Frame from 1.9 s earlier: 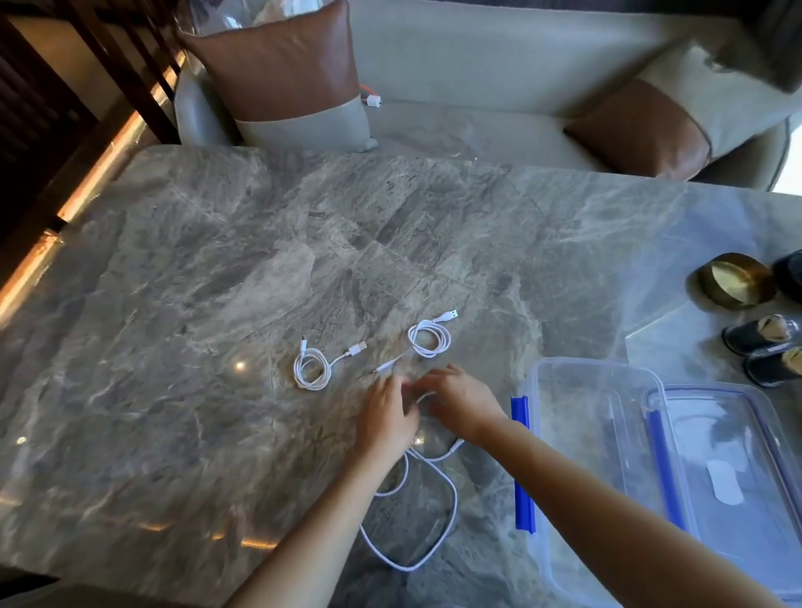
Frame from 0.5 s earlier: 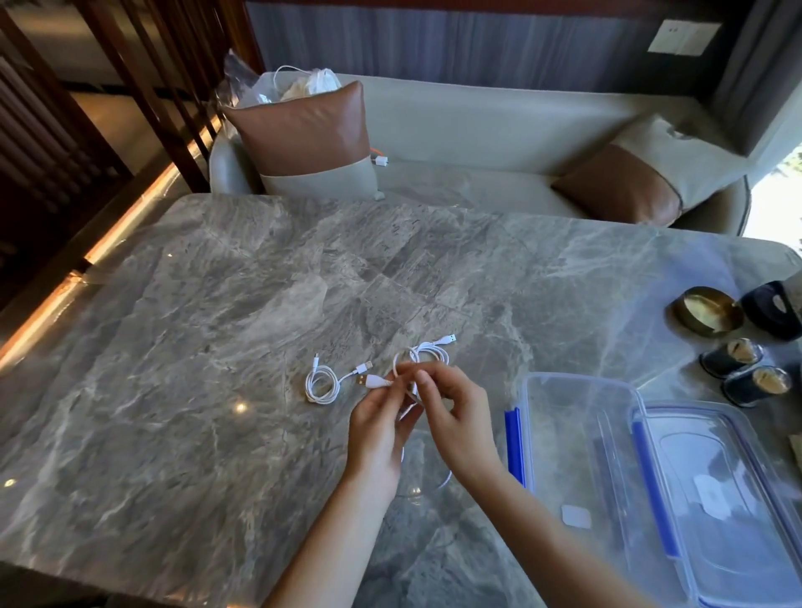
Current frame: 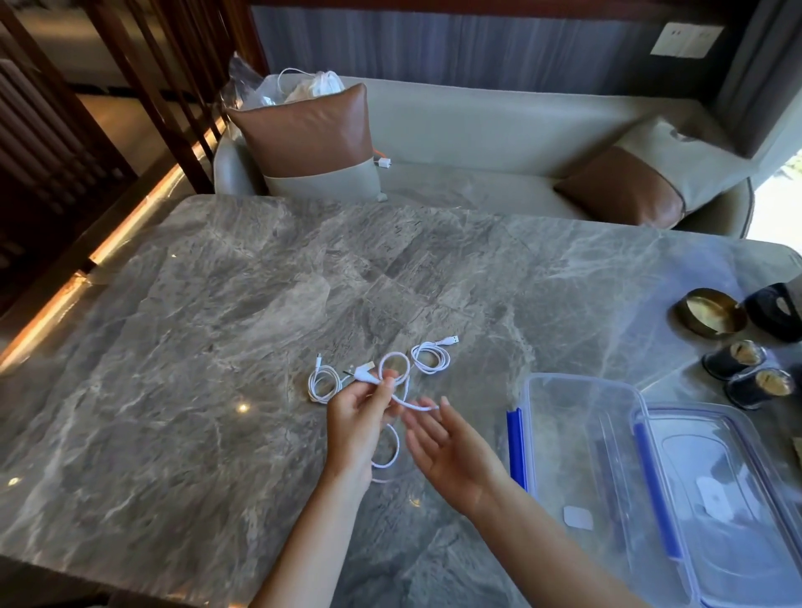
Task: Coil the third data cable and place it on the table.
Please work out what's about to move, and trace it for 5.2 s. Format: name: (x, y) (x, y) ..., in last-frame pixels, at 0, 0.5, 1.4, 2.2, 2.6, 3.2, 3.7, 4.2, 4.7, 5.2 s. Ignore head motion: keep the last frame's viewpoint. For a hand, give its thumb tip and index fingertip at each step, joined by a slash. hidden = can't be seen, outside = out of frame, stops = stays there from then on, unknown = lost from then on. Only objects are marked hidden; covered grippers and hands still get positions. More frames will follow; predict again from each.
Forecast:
white coiled USB cable: (393, 386) (412, 448) (433, 447) (399, 417) (397, 411) (427, 458) (429, 457) (434, 447) (431, 442) (406, 401)
left hand: (392, 378)/(400, 383) (397, 450)/(397, 453) (427, 440)/(416, 459) (388, 404)/(402, 401) (386, 401)/(396, 400) (431, 452)/(432, 433) (433, 445)/(414, 350) (440, 436)/(437, 413) (431, 429)/(435, 452) (395, 387)/(408, 414)
right hand: (431, 396)/(410, 398) (416, 450)/(398, 450) (443, 418)/(429, 407) (410, 415)/(414, 411) (424, 450)/(394, 463) (439, 427)/(417, 430) (435, 425)/(414, 440) (430, 438)/(421, 447) (438, 426)/(450, 424) (446, 415)/(410, 432)

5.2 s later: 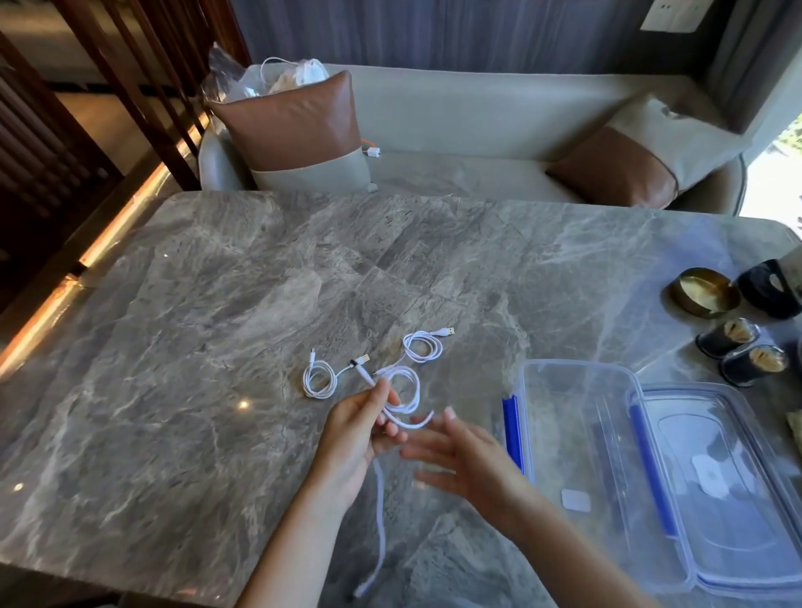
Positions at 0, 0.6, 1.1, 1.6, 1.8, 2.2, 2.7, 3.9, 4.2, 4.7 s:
white coiled USB cable: (399, 394) (422, 441) (427, 420) (426, 400) (421, 399) (401, 386) (427, 416) (438, 429) (434, 445) (437, 427)
left hand: (387, 380)/(401, 406) (422, 431)/(408, 432) (428, 408)/(416, 379) (415, 395)/(430, 412) (405, 391)/(422, 409) (387, 379)/(403, 388) (407, 409)/(417, 433) (434, 416)/(432, 410) (427, 429)/(417, 426) (386, 387)/(399, 372)
right hand: (440, 406)/(405, 424) (430, 432)/(432, 451) (434, 416)/(425, 424) (437, 393)/(428, 373) (432, 393)/(425, 373) (409, 434)/(380, 483) (474, 386)/(451, 383) (436, 418)/(441, 410) (438, 439)/(426, 430) (444, 420)/(430, 414)

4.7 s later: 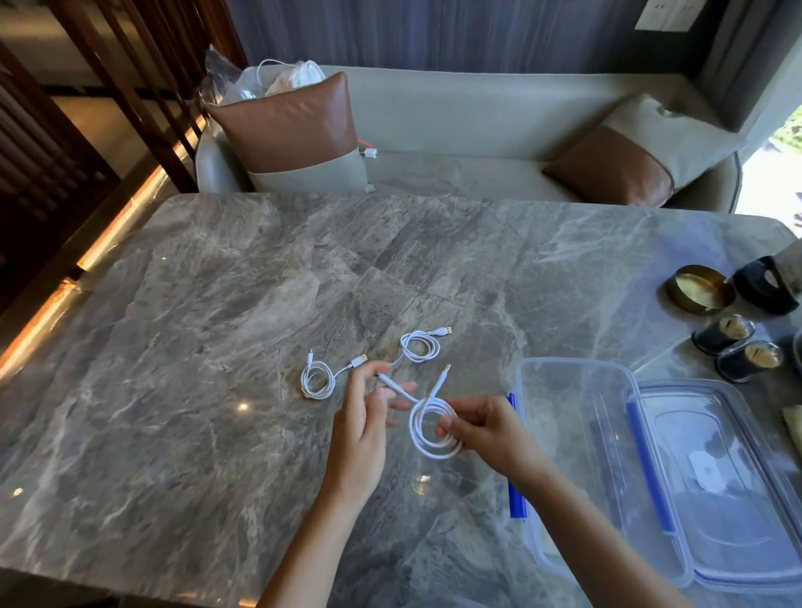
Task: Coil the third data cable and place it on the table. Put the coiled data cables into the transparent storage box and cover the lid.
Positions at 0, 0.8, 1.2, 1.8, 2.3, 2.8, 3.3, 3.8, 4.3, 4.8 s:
white coiled USB cable: (434, 426) (425, 421) (429, 431) (439, 422) (442, 402) (437, 417) (415, 415) (394, 404) stops
left hand: (383, 387)/(396, 372) (415, 398)/(422, 416) (421, 414)/(435, 418) (423, 420)/(440, 420) (398, 407)/(419, 416) (435, 416)/(425, 403) (413, 416)/(400, 404) (389, 404)/(386, 394) (379, 390)/(367, 393) (315, 383)/(305, 382)
right hand: (441, 419)/(427, 413) (411, 426)/(407, 403) (412, 425)/(416, 418) (442, 406)/(423, 394) (451, 389)/(434, 374) (438, 405)/(429, 392) (427, 383)/(418, 392) (408, 394)/(409, 392) (413, 370)/(416, 374) (412, 340)/(400, 334)

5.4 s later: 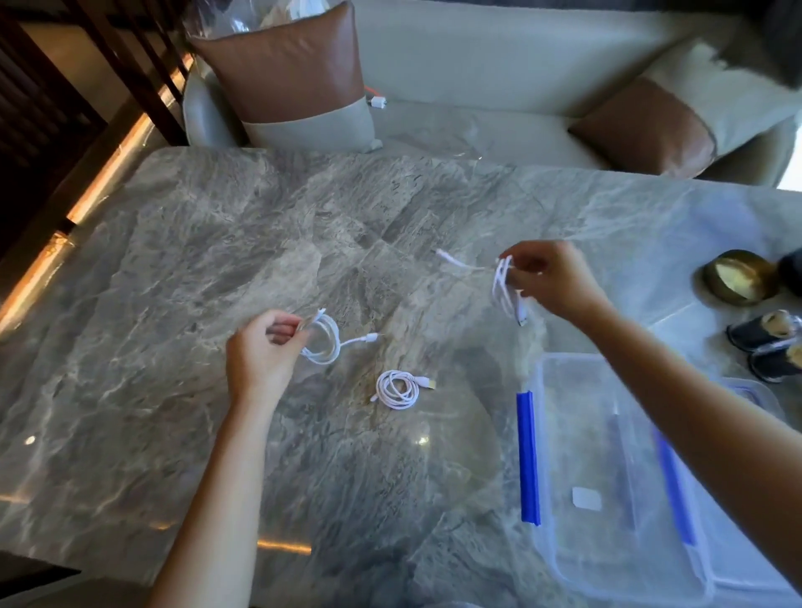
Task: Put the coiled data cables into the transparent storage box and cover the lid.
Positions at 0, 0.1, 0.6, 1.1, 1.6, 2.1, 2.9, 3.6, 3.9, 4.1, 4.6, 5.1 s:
white coiled USB cable: (397, 389) (397, 389) (397, 389) (397, 389) (397, 389) (397, 389) (397, 389) (528, 330) (624, 442) (613, 485) (597, 478) (598, 478)
white coiled USB cable: (321, 338) (368, 333) (590, 436) (560, 420) (544, 409) (563, 408) stops
white coiled USB cable: (506, 287) (561, 295) (652, 445) (621, 426) (610, 427) (607, 414) stops
left hand: (312, 330)/(302, 325) (360, 324)/(354, 315) (608, 416)/(615, 410) (583, 400)/(582, 397) (563, 380)/(566, 379) (583, 380)/(587, 375) (388, 399)/(382, 403) (515, 341)/(505, 330) (596, 429)/(585, 398) (591, 463)/(586, 443) (577, 465)/(575, 436) (723, 421)/(723, 413)
right hand: (513, 276)/(505, 273) (568, 287)/(567, 290) (669, 445)/(682, 446) (647, 409)/(639, 384) (622, 400)/(608, 384) (612, 365)/(611, 355) (405, 386)/(405, 377) (545, 321)/(555, 328) (629, 435)/(650, 445) (625, 462)/(651, 486) (606, 451)/(591, 431) outside/(783, 402)

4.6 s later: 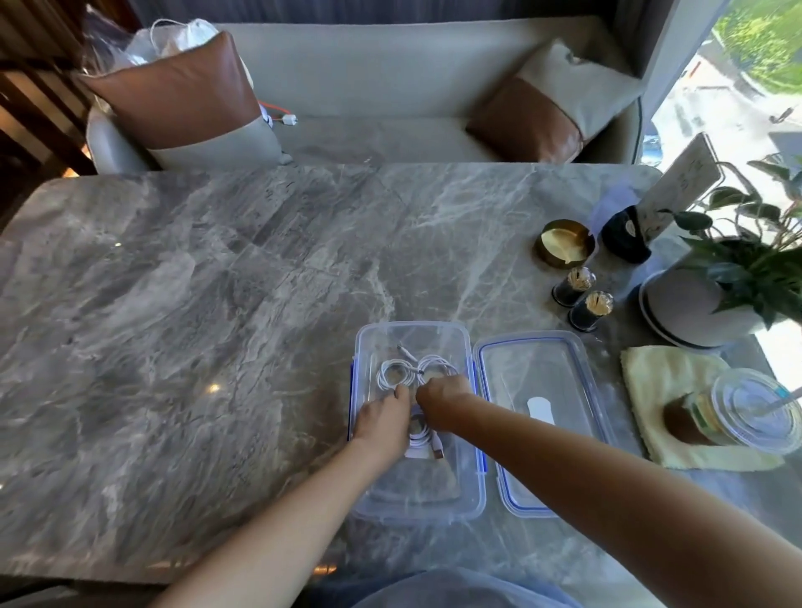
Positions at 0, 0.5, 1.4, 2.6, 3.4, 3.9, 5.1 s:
clear lid with blue rim: (540, 411) (540, 411) (572, 407) (416, 407) (417, 415) (417, 415) (416, 425)
left hand: (396, 420)/(400, 396) (476, 360)/(477, 353) (578, 382)/(518, 391) (371, 373)/(357, 354) (362, 382)/(341, 370) (360, 381)/(340, 366) (371, 406)/(353, 370)
right hand: (430, 406)/(426, 392) (554, 347)/(547, 341) (614, 394)/(611, 373) (456, 401)/(459, 380) (459, 408)/(474, 379) (460, 410)/(465, 380) (458, 422)/(479, 389)

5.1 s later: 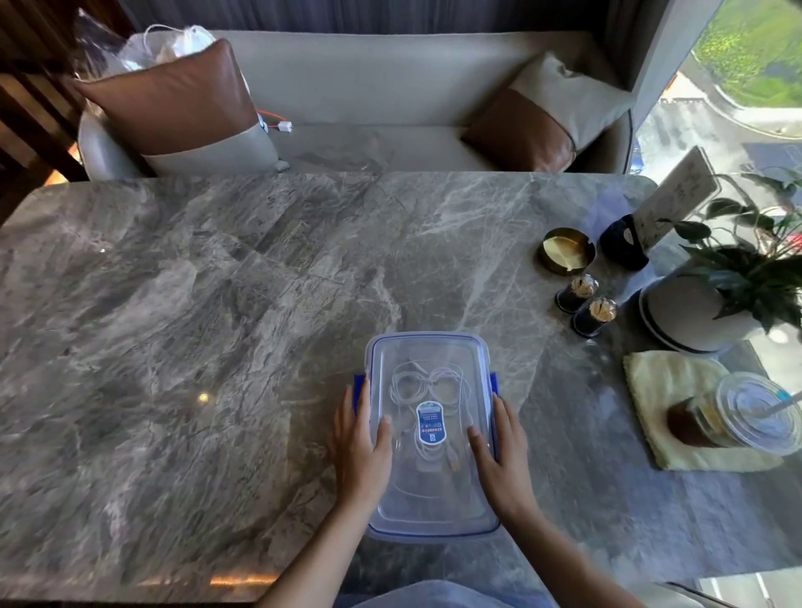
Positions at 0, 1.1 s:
right hand: (472, 429)/(491, 396) (473, 413)/(491, 378)

